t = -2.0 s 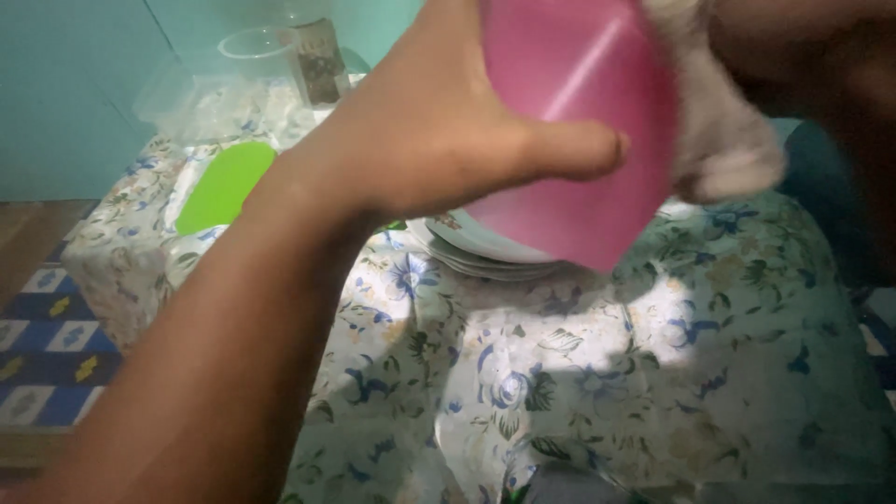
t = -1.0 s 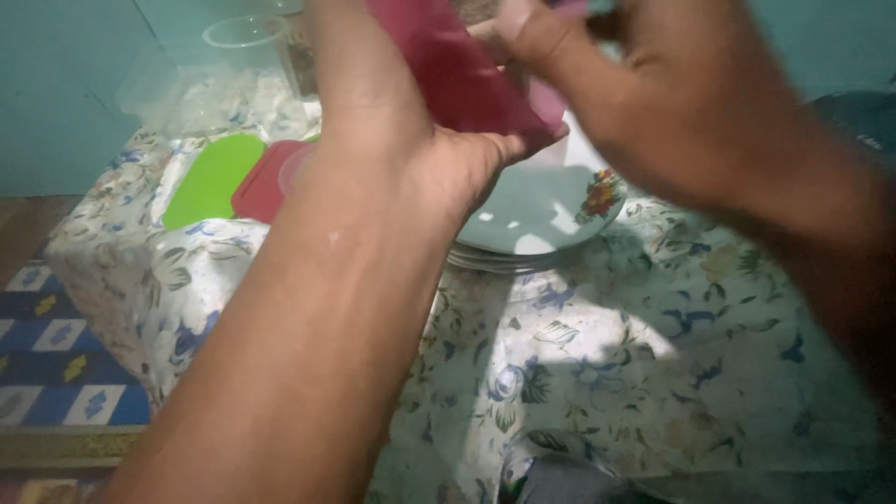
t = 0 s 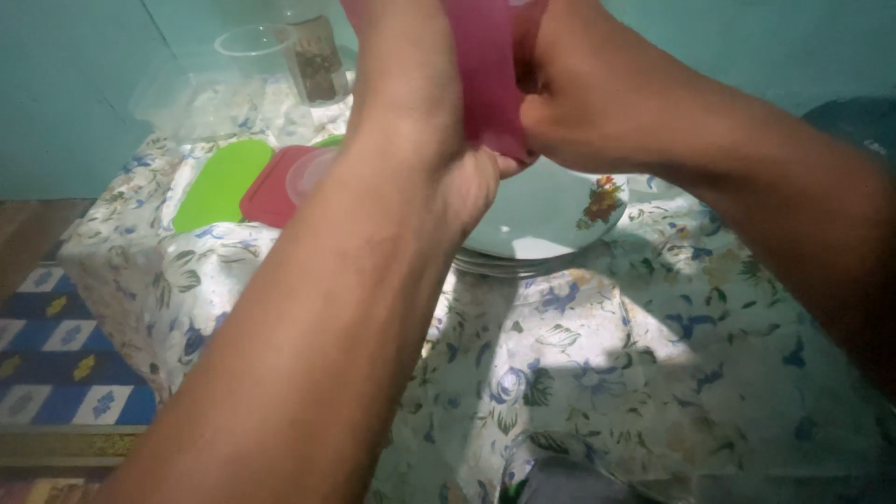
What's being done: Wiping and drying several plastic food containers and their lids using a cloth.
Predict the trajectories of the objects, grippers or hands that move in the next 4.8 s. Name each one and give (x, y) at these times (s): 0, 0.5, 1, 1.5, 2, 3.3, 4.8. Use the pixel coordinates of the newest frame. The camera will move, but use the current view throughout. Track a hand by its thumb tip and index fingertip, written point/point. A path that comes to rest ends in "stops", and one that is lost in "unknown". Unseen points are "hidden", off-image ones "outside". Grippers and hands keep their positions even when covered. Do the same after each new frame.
pink plastic container: (486, 77) (435, 57) (457, 25) (445, 39) (431, 49) (513, 40) (454, 44)
beige cloth: (490, 32) (491, 29) (492, 119) (496, 93) (501, 150) (489, 149) (515, 115)
right hand: (491, 111)/(467, 93) (491, 40)/(454, 42) (492, 170)/(437, 128) (470, 157)/(433, 106) (560, 109)/(554, 143) (433, 267)/(405, 65) (516, 74)/(478, 56)

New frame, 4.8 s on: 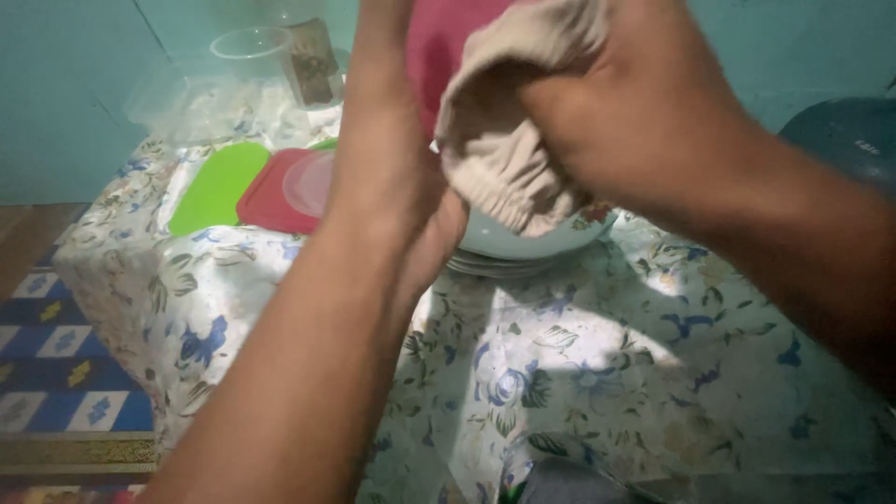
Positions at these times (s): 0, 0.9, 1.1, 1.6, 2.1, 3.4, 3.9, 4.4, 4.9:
pink plastic container: (451, 49) (490, 62) (484, 50) (473, 30) (462, 32) (475, 1) (483, 19) (515, 38) (440, 61)
beige cloth: (511, 119) (482, 199) (513, 186) (459, 160) (507, 166) (498, 123) (493, 157) (467, 174) (626, 113)
left hand: outside outside/(474, 7) outside/(523, 2) outside outside outside outside/(540, 17) outside outside
right hand: (512, 79)/(474, 61) (464, 213)/(450, 166) (481, 160)/(457, 120) (435, 176)/(428, 100) (485, 169)/(485, 113) (505, 105)/(502, 70) (472, 162)/(467, 89) (444, 248)/(462, 138) (649, 10)/(586, 54)

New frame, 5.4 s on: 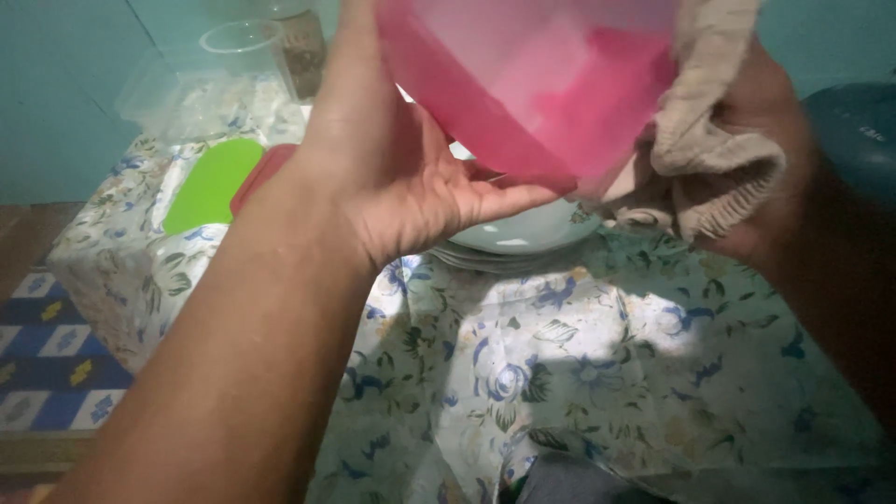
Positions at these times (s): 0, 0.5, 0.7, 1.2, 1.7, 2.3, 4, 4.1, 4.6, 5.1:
pink plastic container: (539, 84) (563, 118) (563, 135) (500, 82) (525, 66) (531, 67) (522, 61) (515, 60) (519, 66) (532, 73)
beige cloth: (697, 147) (695, 179) (700, 183) (653, 143) (636, 144) (636, 164) hidden (632, 113) (641, 132) (673, 156)
left hand: outside/(512, 45) outside/(488, 36) (473, 18)/(493, 59) (385, 8)/(454, 87) outside/(451, 64) outside/(428, 51) outside (387, 2)/outside (389, 7)/outside outside
right hand: (764, 84)/(700, 120) (817, 78)/(710, 108) (744, 68)/(636, 102) (611, 194)/outside (609, 179)/(605, 54) (611, 159)/(591, 129) unknown

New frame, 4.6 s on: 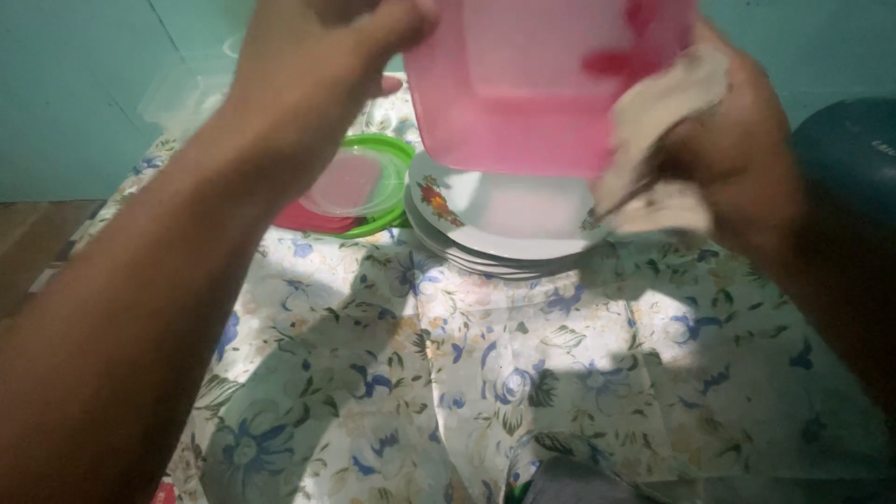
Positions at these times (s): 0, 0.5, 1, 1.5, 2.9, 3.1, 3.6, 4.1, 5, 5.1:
pink plastic container: (539, 81) (553, 89) (602, 98) (579, 92) outside outside (431, 0) (384, 69) stops
beige cloth: (658, 147) (688, 170) (682, 205) (703, 186) hidden (522, 1) (512, 14) (606, 19) (559, 233) (557, 235)
red square lid: (329, 199) (329, 199) (329, 199) (329, 199) (329, 199) (329, 199) (329, 199) (329, 199) (306, 189) (301, 184)
left hand: (415, 24)/outside outside (608, 78)/outside (547, 53)/(502, 2) outside outside (391, 4)/(383, 21) (359, 69)/(350, 69) (291, 193)/(274, 198) (290, 186)/(278, 190)
right hand: (610, 217)/(681, 1) (733, 151)/(677, 55) (681, 49)/(566, 65) (684, 86)/(587, 39) unknown

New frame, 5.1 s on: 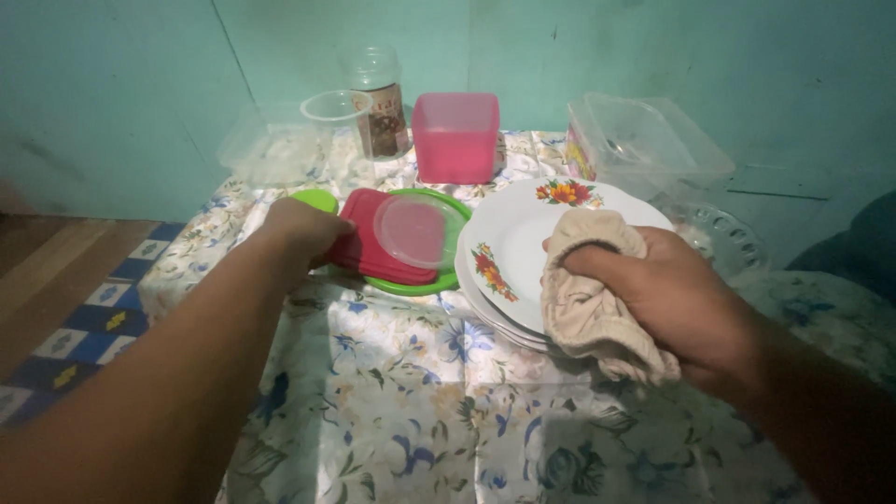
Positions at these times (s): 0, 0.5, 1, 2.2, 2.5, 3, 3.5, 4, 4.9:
beige cloth: (602, 297) (587, 317) (626, 296) (645, 318) (693, 288) (703, 303) (698, 304) (683, 274) (586, 202)
red square lid: (384, 237) (350, 215) (463, 167) (564, 190) (584, 192) (630, 206) (614, 251) (621, 255) (580, 245)
left hand: (352, 227)/(341, 230) (322, 189)/(314, 197) (392, 172)/(388, 154) (600, 195)/(516, 134) (483, 116)/(576, 128) (495, 155)/(563, 153) (482, 97)/(546, 119) (498, 83)/(579, 119) (486, 93)/(594, 139)
right hand: (570, 257)/(553, 255) (557, 265)/(538, 270) (636, 223)/(581, 220) (612, 295)/(597, 265) (682, 236)/(650, 244) (687, 249)/(656, 248) (666, 258)/(636, 265) (668, 211)/(631, 228) (588, 200)/(569, 140)

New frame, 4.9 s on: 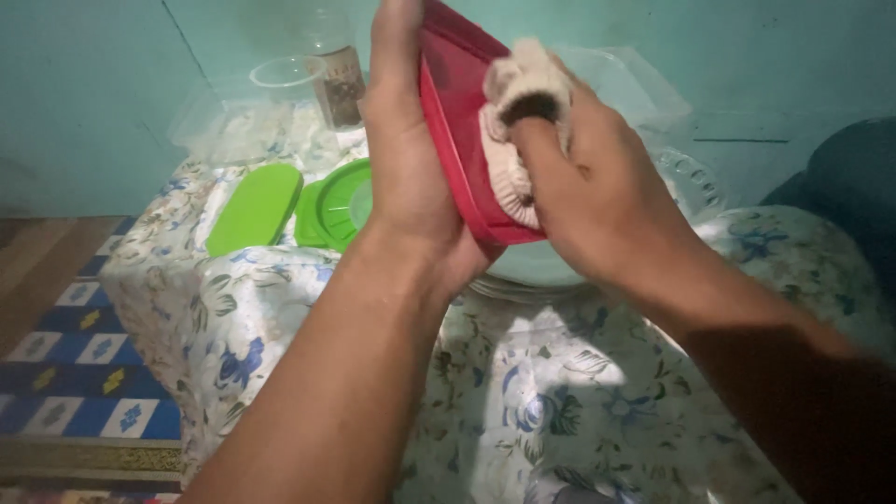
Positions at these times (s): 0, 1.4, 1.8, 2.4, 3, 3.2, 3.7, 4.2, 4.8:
beige cloth: (521, 126) (481, 89) (453, 102) (494, 55) (480, 116) (447, 153) (475, 137) (490, 122) (450, 106)
red square lid: (466, 126) (438, 125) (422, 153) (438, 86) (396, 80) (393, 77) (424, 101) (428, 108) (425, 132)
left hand: outside/(514, 47) outside/(450, 15) outside/(443, 31) outside outside outside/(382, 34) outside/(444, 33) outside/(479, 35) (368, 9)/(445, 50)
right hand: (519, 120)/(500, 62) (471, 106)/(438, 33) (454, 136)/(416, 44) (484, 73)/(449, 21) (499, 167)/(457, 92) (464, 205)/(414, 118) (497, 181)/(436, 92) (493, 135)/(442, 73) (457, 138)/(450, 68)

